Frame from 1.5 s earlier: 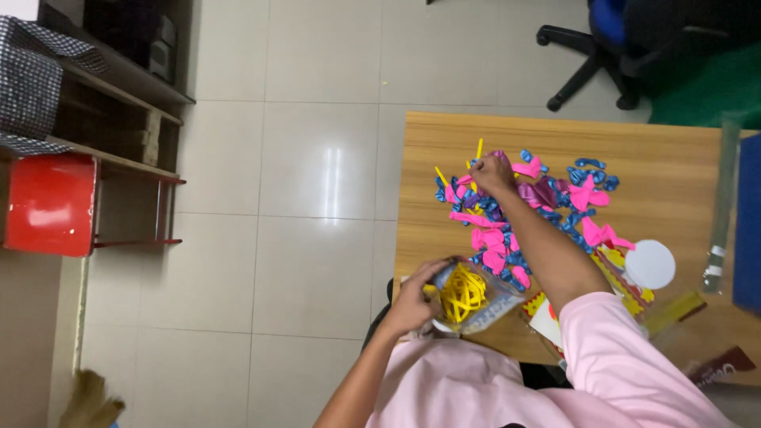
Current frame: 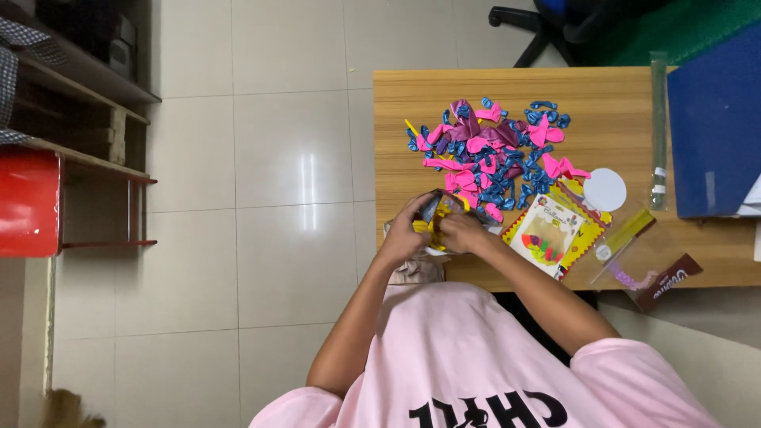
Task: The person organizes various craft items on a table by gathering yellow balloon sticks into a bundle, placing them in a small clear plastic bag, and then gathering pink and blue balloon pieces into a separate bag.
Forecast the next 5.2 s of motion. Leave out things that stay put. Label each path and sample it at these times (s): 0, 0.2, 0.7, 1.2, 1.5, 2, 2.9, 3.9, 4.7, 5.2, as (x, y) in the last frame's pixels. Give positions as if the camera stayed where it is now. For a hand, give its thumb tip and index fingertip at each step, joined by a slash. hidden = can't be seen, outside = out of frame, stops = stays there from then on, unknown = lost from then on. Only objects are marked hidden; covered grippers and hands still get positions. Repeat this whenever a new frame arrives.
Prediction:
clear plastic bag of yellow balloons: (442, 226) (439, 226) (440, 226) (460, 220) (455, 226) (457, 230) (460, 226) (470, 239) (478, 232) (478, 234)
long thin yellow balloon: (413, 128) (413, 128) (413, 128) (413, 128) (412, 136) (465, 112) hidden hidden hidden hidden
left hand: (427, 235)/(433, 195) (427, 233)/(429, 195) (428, 232)/(429, 195) (431, 231)/(432, 191) (434, 239)/(434, 201) (430, 237)/(435, 200) (452, 236)/(456, 195) (448, 248)/(464, 209) (460, 246)/(469, 205) (462, 242)/(467, 198)
right hand: (439, 239)/(444, 233) (436, 234)/(443, 229) (438, 247)/(435, 242) (424, 122)/(425, 121) (416, 150)/(415, 137) (463, 134)/(469, 133) (457, 251)/(454, 231) (453, 252)/(452, 249) (461, 250)/(462, 240) (484, 218)/(489, 215)

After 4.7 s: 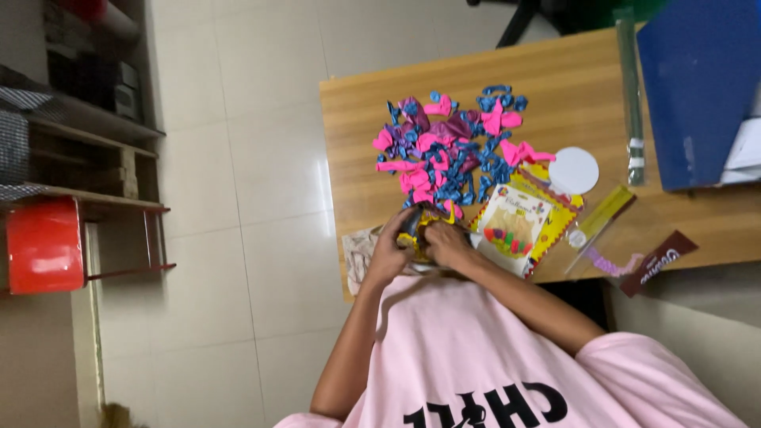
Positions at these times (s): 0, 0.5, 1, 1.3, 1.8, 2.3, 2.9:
right hand: (429, 249)/(430, 239) (425, 222)/(430, 218) (470, 164)/(474, 156) (470, 177)/(471, 174) (468, 181)/(468, 175) (470, 177)/(463, 167) (474, 181)/(468, 171)

